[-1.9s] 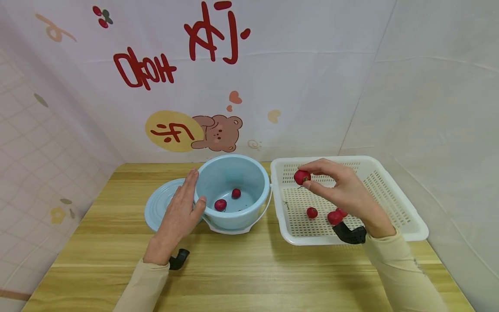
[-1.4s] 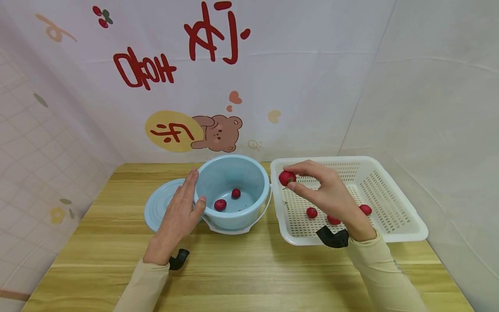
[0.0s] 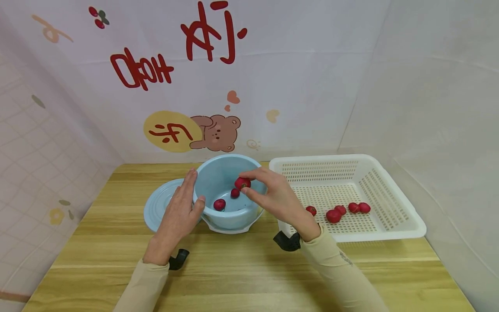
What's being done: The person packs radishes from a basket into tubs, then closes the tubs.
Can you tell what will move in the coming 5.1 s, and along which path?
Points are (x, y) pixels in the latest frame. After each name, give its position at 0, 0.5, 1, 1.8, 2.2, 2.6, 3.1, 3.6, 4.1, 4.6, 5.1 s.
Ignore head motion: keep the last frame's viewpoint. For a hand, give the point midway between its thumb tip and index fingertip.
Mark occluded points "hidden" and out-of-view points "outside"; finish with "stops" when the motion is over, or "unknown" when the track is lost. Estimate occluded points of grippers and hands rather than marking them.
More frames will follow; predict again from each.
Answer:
red radish: (242, 184) (240, 188) (229, 199) stops
right hand: (241, 187) (238, 189) (236, 191) (272, 182) (289, 180) (297, 178) (302, 182) (304, 190) (307, 197) (308, 208) (308, 212)

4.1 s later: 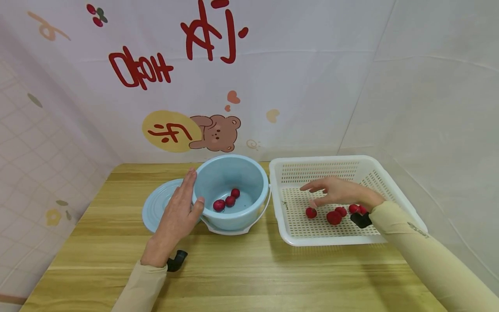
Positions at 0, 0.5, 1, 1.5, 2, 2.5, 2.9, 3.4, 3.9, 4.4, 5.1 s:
red radish: (311, 212) (311, 212) (310, 212) (310, 212) (309, 210) (308, 204) (305, 198) (303, 190) (296, 183) (286, 181) (268, 182)
right hand: (307, 199) (308, 209) (308, 213) (309, 215) (310, 213) (308, 206) (305, 200) (302, 192) (298, 184) (288, 180) (269, 182)

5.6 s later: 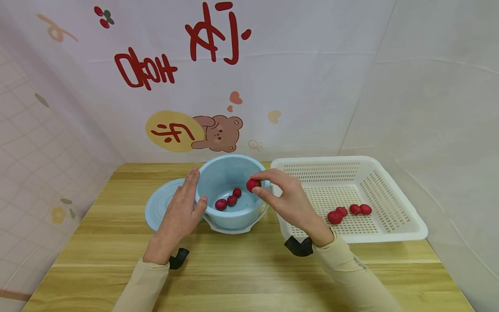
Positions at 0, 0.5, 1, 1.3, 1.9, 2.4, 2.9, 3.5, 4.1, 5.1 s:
red radish: (253, 185) (244, 190) (242, 192) (249, 204) stops
right hand: (253, 188) (241, 192) (239, 194) (238, 196) (261, 202) (295, 203) (319, 202) (329, 201) (330, 208) (330, 218)

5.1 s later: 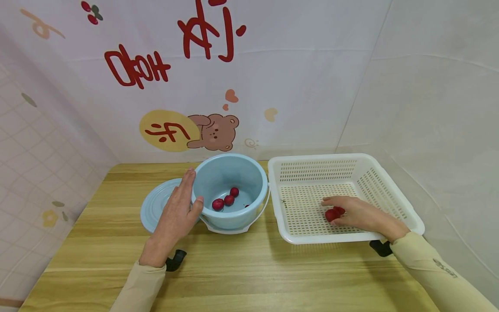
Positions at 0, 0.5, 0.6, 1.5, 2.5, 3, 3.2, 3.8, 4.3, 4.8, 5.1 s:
large red radish: (332, 215) (332, 215) (332, 215) (334, 210) (334, 200) (322, 196) (316, 194) (305, 194) (291, 186) (271, 178) (259, 174)
right hand: (328, 216) (329, 218) (329, 220) (334, 213) (336, 203) (323, 200) (318, 198) (305, 197) (290, 189) (268, 180) (256, 175)

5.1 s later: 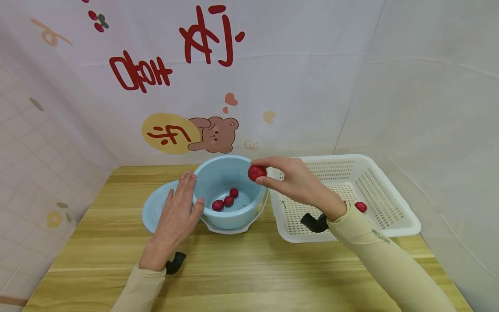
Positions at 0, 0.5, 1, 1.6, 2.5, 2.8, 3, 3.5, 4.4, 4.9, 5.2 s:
large red radish: (257, 172) (247, 176) (242, 182) (245, 204) stops
right hand: (255, 175) (244, 179) (238, 185) (237, 187) (295, 171) (308, 174) (314, 179) (323, 189) (329, 203) (331, 209) (331, 211)

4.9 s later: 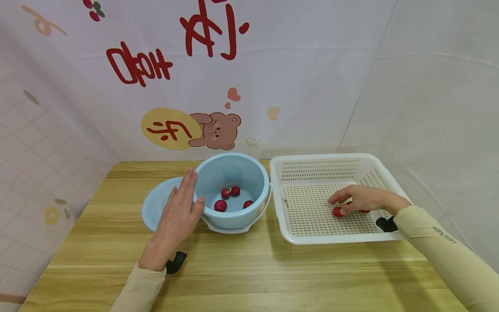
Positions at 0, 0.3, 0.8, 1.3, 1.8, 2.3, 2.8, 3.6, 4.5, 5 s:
red radish: (338, 211) (338, 211) (338, 211) (338, 210) (335, 200) (330, 187) (326, 177) (312, 170) (284, 169) (269, 169)
right hand: (336, 209) (336, 211) (338, 213) (337, 213) (335, 200) (332, 188) (330, 178) (315, 170) (286, 170) (270, 171)

